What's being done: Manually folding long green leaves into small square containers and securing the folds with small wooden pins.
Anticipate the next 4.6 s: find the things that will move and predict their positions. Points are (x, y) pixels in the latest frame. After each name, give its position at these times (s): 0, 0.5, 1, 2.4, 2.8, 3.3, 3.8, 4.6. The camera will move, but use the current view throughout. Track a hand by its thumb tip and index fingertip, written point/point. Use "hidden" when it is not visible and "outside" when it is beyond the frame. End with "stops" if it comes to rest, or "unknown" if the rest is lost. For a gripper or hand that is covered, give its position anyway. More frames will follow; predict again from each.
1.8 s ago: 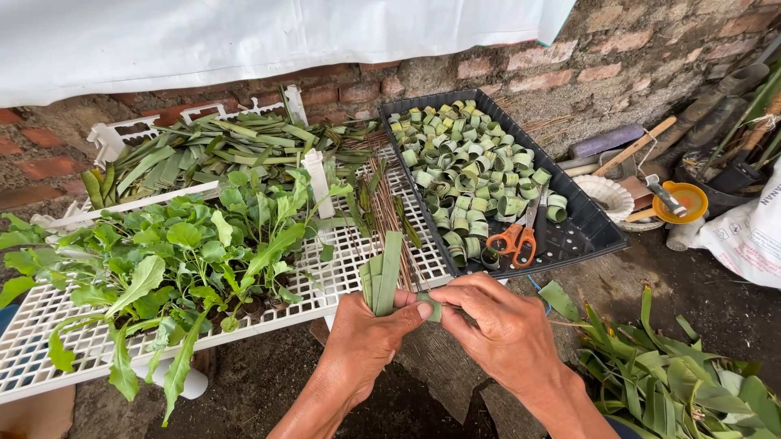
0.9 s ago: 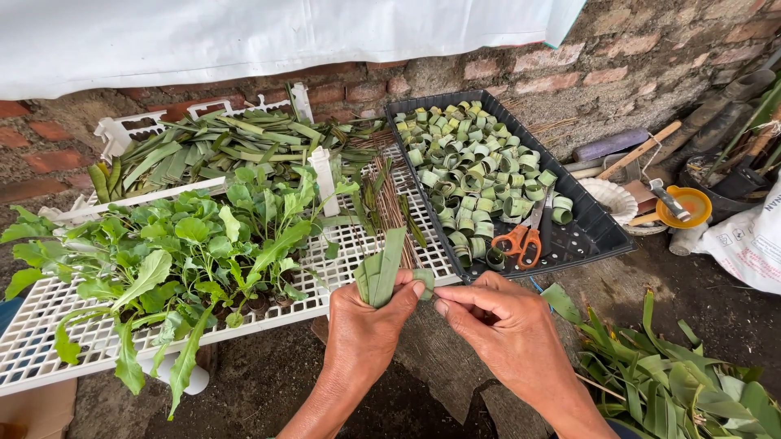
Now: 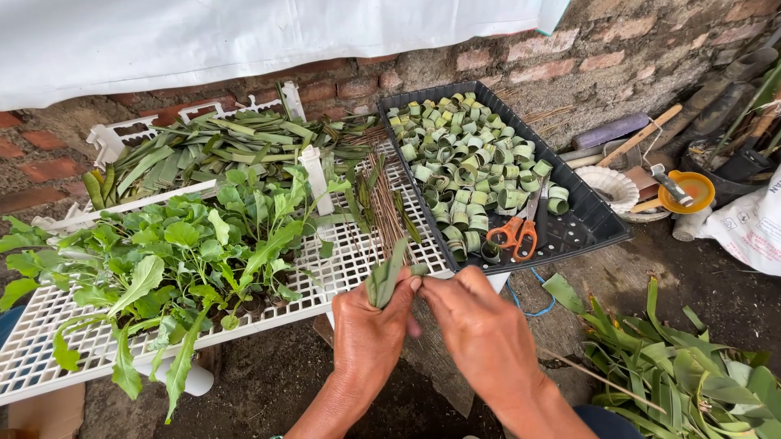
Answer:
bunch of green leaf strips: (386, 278) (367, 278) (375, 291) (466, 178) (393, 233) (416, 236) (426, 245) (410, 246)
folded green leaf strip: (419, 271) (424, 292) (429, 303) hidden hidden hidden hidden hidden
thin wooden pin stick: (592, 374) (592, 308) (590, 290) hidden (621, 325) (604, 341) hidden hidden
left hand: (418, 286)/(421, 276) (420, 296)/(419, 288) (427, 307)/(421, 312) (495, 192)/(483, 184) (385, 206)/(395, 199) (434, 242)/(440, 231) (471, 277)/(460, 259) (443, 269)/(446, 250)
right hand: (425, 303)/(425, 287) (452, 311)/(437, 295) (454, 315)/(434, 305) (582, 214)/(570, 206) (477, 306)/(461, 306) (469, 303)/(449, 300) (501, 250)/(500, 219) (457, 280)/(460, 257)

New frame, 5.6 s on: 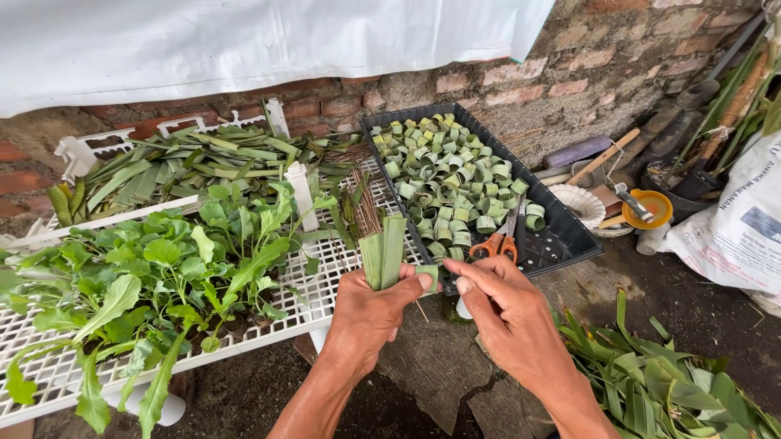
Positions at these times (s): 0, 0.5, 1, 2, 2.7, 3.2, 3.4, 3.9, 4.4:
bunch of green leaf strips: (383, 256) (388, 260) (417, 283) (396, 285) (396, 260) (449, 199) (403, 248) (418, 276) (421, 291)
folded green leaf strip: (427, 278) (428, 277) (437, 277) (441, 305) (431, 276) hidden hidden hidden hidden
thin wooden pin stick: hidden (586, 380) (586, 381) (579, 296) hidden hidden hidden hidden hidden
left hand: (429, 278)/(417, 290) (427, 281)/(421, 274) (433, 283)/(432, 300) (443, 312)/(441, 311) (430, 286)/(432, 288) (476, 217)/(474, 211) (424, 241)/(426, 237) (442, 296)/(442, 292) (455, 313)/(452, 333)
right hand: (461, 295)/(445, 262) (450, 306)/(439, 281) (445, 302)/(438, 282) (463, 316)/(443, 308) (452, 288)/(436, 286) (555, 240)/(541, 228) (539, 251)/(521, 235) (468, 272)/(479, 228) (478, 270)/(471, 250)

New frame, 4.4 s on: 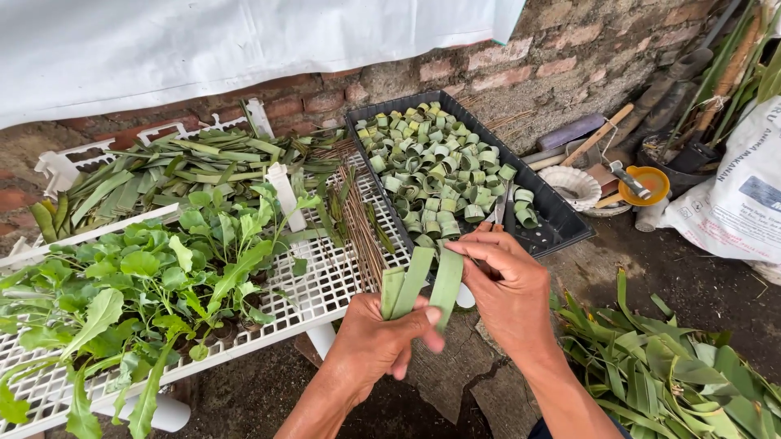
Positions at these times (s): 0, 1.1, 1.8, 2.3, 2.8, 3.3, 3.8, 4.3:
bunch of green leaf strips: (403, 288) (370, 277) (367, 273) (362, 271) (374, 276) (366, 282) (416, 287) (357, 267)
folded green leaf strip: (445, 285) (419, 296) (415, 299) (400, 280) (409, 297) (399, 285) (404, 284) (408, 283)
thin wooden pin stick: hidden hidden (490, 364) hidden hidden hidden (549, 377) hidden
left hand: (438, 308)/(435, 329) (421, 300)/(406, 301) (414, 298)/(409, 306) (399, 280)/(394, 317) (405, 295)/(409, 305) (395, 285)/(392, 307) (402, 304)/(406, 279) (410, 297)/(408, 292)
right hand: (460, 263)/(451, 243) (430, 292)/(430, 287) (432, 287)/(415, 288) (429, 301)/(413, 279) (429, 294)/(416, 288) (420, 302)/(408, 289) (423, 303)/(417, 309) (430, 304)/(418, 293)

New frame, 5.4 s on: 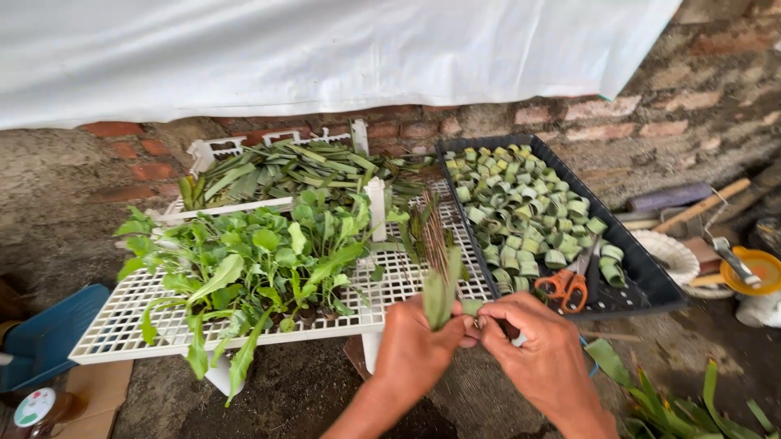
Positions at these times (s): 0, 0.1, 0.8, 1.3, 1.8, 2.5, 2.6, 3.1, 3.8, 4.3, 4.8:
bunch of green leaf strips: (441, 293) (463, 312) (531, 203) (431, 272) (415, 273) (435, 289) (443, 305) (438, 267) (434, 274) (428, 282) (421, 279)
folded green leaf strip: hidden hidden hidden hidden hidden (464, 314) (478, 325) (496, 295) (477, 296) (463, 297) (470, 299)
thin wooden pin stick: (604, 335) (612, 341) hidden hidden hidden hidden hidden hidden hidden hidden (515, 354)
left hand: (470, 321)/(473, 331) (469, 315)/(468, 321) (557, 233)/(542, 226) (443, 269)/(447, 262) (432, 279)/(441, 268) (470, 307)/(472, 326) (479, 325)/(479, 329) (471, 276)/(486, 287) (466, 279)/(483, 283) (467, 298)/(458, 304) (469, 294)/(465, 297)
right hand: (486, 324)/(479, 315) (480, 320)/(475, 309) (639, 267)/(631, 256) (587, 277)/(581, 254) (503, 284)/(506, 253) (497, 286)/(482, 259) (496, 286)/(481, 260) (507, 299)/(496, 271) (487, 300)/(482, 282) (475, 302)/(465, 284) (486, 285)/(467, 292)

